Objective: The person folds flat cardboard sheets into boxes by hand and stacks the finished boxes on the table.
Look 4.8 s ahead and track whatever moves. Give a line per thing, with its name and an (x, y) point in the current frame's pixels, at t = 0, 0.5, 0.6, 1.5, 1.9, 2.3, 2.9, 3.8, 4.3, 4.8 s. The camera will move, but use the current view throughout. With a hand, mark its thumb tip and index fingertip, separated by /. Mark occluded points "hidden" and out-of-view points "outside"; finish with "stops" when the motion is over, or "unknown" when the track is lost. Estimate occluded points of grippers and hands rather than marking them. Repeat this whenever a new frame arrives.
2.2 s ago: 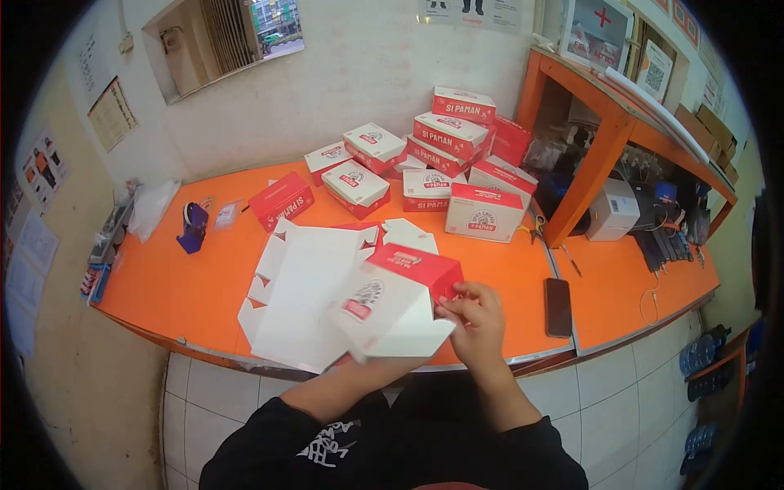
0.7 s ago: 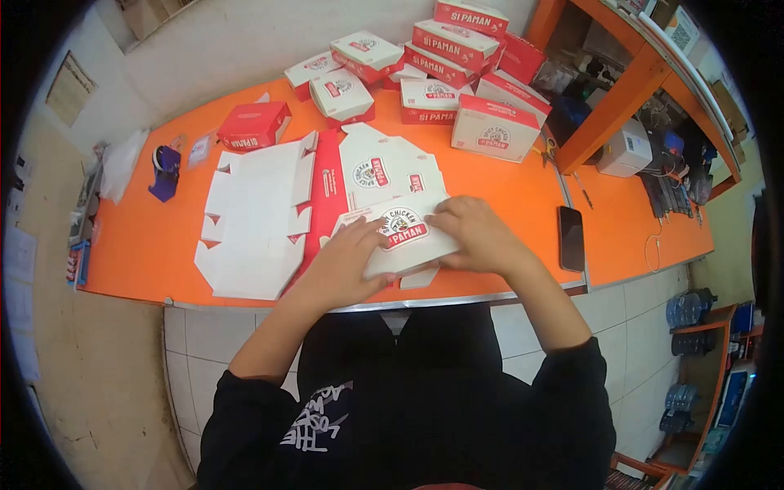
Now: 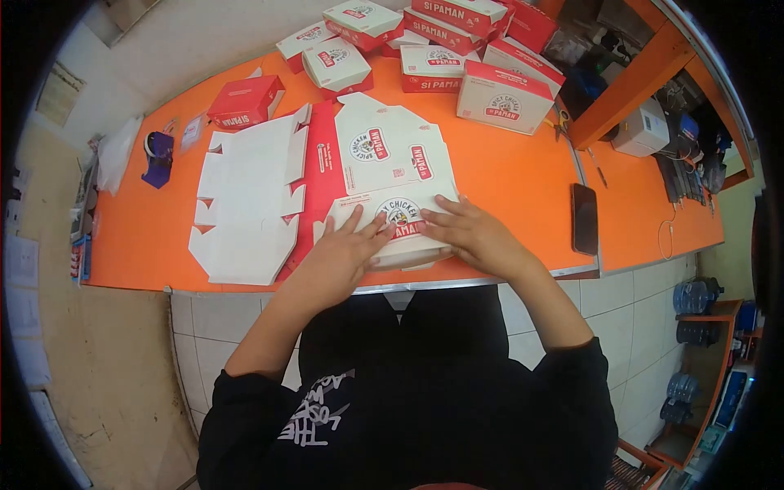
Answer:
red and white cardboard food box: (394, 229) (386, 242) (375, 241) (360, 277) (335, 258) (344, 221) (312, 232) (373, 89) stops
red and white cardboard food box: (251, 200) (251, 200) (251, 200) (251, 200) (251, 200) (251, 200) (251, 200) (262, 190) (280, 180) (224, 224)
left hand: (369, 259)/(388, 228) (389, 304)/(342, 218) (394, 300)/(360, 225) (375, 339)/(328, 232) (370, 359)/(358, 243) (286, 259)/(351, 226) (357, 289)/(353, 246) (263, 167)/(273, 168) (259, 166)/(262, 167) (169, 288)/(186, 233)
right hand: (443, 249)/(421, 229) (442, 224)/(425, 206) (420, 237)/(411, 208) (397, 344)/(360, 278) (384, 335)/(362, 237) (389, 275)/(373, 238) (366, 290)/(355, 208) (383, 210)/(374, 185) (352, 247)/(336, 233) (275, 352)/(241, 356)

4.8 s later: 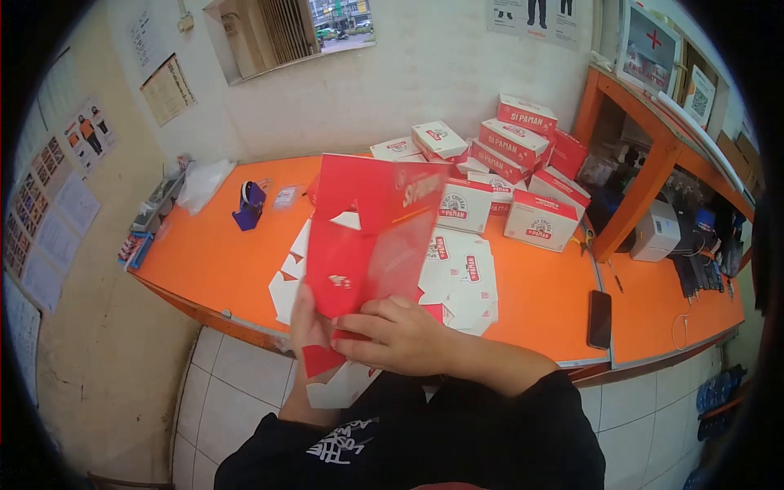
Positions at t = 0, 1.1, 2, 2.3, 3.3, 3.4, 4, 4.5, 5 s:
red and white cardboard food box: (361, 257) (320, 311) (362, 334) (361, 308) (383, 320) (380, 321) (384, 309) (357, 279) (368, 309)
left hand: (301, 283)/(328, 255) (372, 300)/(362, 273) (430, 317)/(421, 301) (426, 311)/(415, 299) (420, 308)/(421, 290) (421, 307)/(425, 287) (436, 307)/(441, 282) (434, 306)/(438, 284) (442, 327)/(443, 316)
right hand: (361, 352)/(341, 343) (410, 325)/(410, 316) (426, 328)/(434, 316) (432, 306)/(432, 296) (448, 325)/(450, 313) (447, 325)/(451, 313) (441, 312)/(446, 298) (414, 314)/(433, 295) (444, 298)/(445, 292)

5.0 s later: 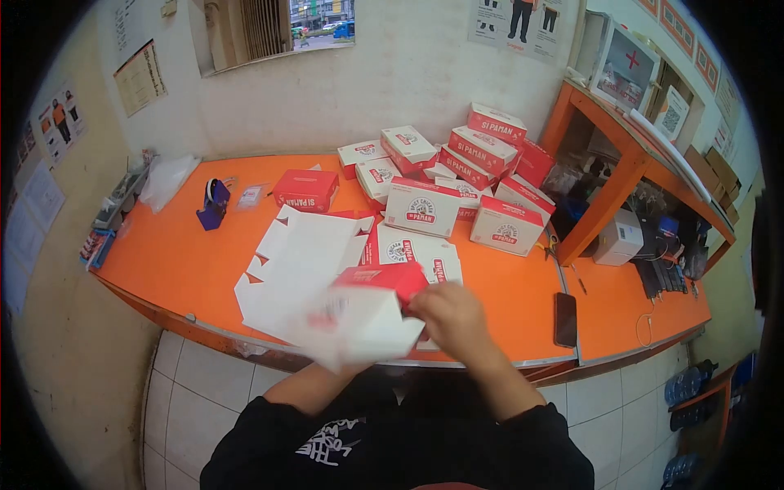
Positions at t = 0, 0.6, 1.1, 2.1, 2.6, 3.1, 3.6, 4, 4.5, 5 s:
red and white cardboard food box: (359, 312) (385, 318) (415, 336) (414, 310) (427, 311) (421, 317) (405, 295) (399, 292) (384, 292) (428, 312)
left hand: (418, 329)/(418, 319) (431, 341)/(430, 325) (404, 327)/(400, 311) (416, 357)/(408, 298) (431, 363)/(405, 288) (408, 372)/(403, 296) (417, 395)/(414, 303) (355, 306)/(395, 298) (399, 343)/(395, 317) (435, 366)/(439, 327)
right hand: (423, 300)/(424, 294) (461, 311)/(453, 273) (444, 319)/(441, 310) (438, 328)/(439, 298) (449, 342)/(429, 313) (433, 366)/(417, 330) (413, 357)/(418, 288) (414, 333)/(407, 298) (412, 321)/(416, 276) (431, 337)/(436, 271)

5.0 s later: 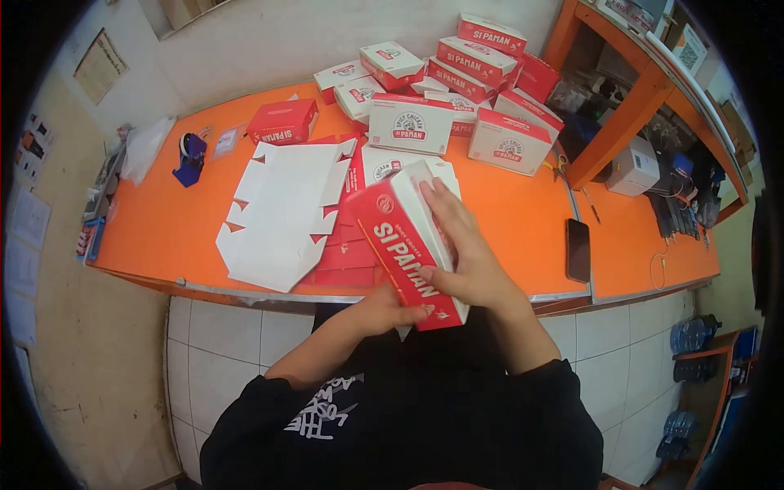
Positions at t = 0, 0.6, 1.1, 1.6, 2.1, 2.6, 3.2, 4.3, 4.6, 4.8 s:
red and white cardboard food box: (410, 247) (443, 250) (521, 205) (541, 218) stops
red and white cardboard food box: (284, 213) (284, 213) (280, 212) (299, 195) (267, 248) (314, 270) (326, 270) (320, 272) (335, 286) (339, 272)
left hand: (428, 311)/(433, 260) (401, 271)/(421, 247) (350, 196)/(335, 172) (255, 159)/(269, 150) (340, 237)/(333, 192) (365, 233)/(346, 196) (362, 228)/(351, 192) (383, 243)/(378, 212) (392, 242)/(386, 212) (384, 247)/(383, 213)
right hand: (420, 276)/(420, 194) (449, 292)/(423, 249) (504, 229)/(513, 186) (458, 238)/(453, 200) (362, 276)/(369, 247) (394, 244)/(396, 232) (399, 260)/(399, 248) (395, 251)/(403, 239) (402, 250)/(412, 236) (395, 253)/(405, 225)

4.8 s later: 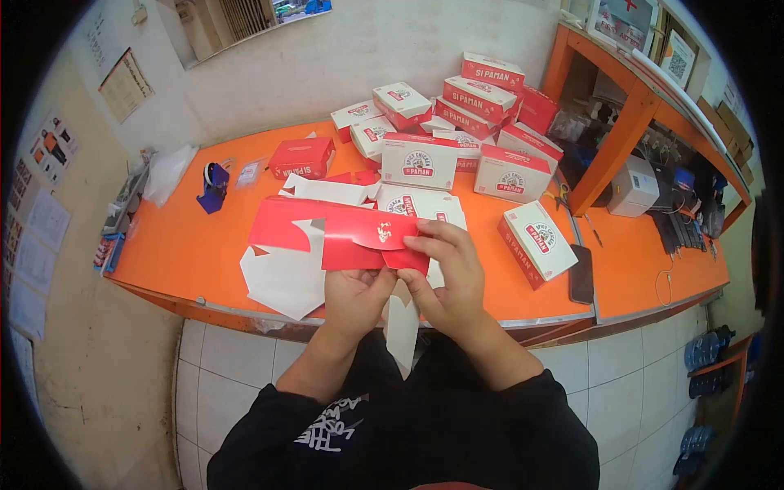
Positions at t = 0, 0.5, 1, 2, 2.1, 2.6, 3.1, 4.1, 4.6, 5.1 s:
red and white cardboard food box: (355, 245) (352, 243) (342, 245) (351, 254) (364, 252) (388, 248) (367, 257) (347, 303) (367, 246) (362, 255)
left hand: (392, 267)/(391, 239) (377, 258)/(391, 241) (378, 245)/(381, 229) (409, 256)/(394, 233) (413, 255)/(399, 232) (437, 319)/(452, 297) (415, 273)/(410, 242) (407, 292)/(395, 253) (414, 285)/(408, 236) (418, 281)/(386, 236)
right hand: (402, 271)/(409, 247) (395, 269)/(405, 250) (401, 276)/(397, 242) (405, 240)/(407, 229) (403, 235)/(403, 227) (413, 246)/(433, 181) (452, 284)/(458, 262) (397, 274)/(401, 256) (424, 248)/(428, 253) (419, 280)/(417, 260)

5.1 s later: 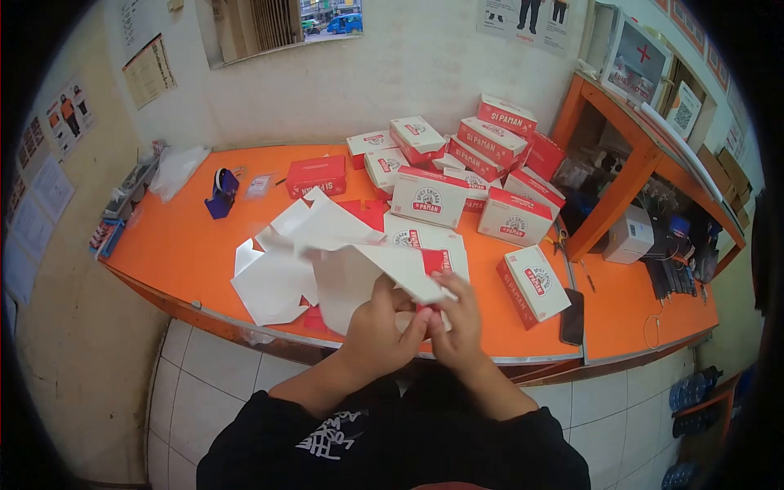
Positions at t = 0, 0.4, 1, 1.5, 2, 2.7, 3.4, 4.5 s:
red and white cardboard food box: (377, 284) (408, 283) (417, 304) (418, 298) (419, 302) (432, 322) (413, 356) (407, 328)
left hand: (429, 314)/(404, 269) (428, 343)/(431, 327) (392, 337)/(409, 306) (395, 324)/(411, 289) (394, 320)/(411, 298) (437, 372)/(430, 318) (374, 422)/(406, 313) (376, 378)/(396, 319)
right hand: (428, 312)/(427, 294) (448, 306)/(462, 262) (447, 344)/(437, 311) (441, 336)/(437, 307) (451, 333)/(439, 312) (453, 330)/(453, 275) (456, 331)/(451, 317) (479, 324)/(461, 328)

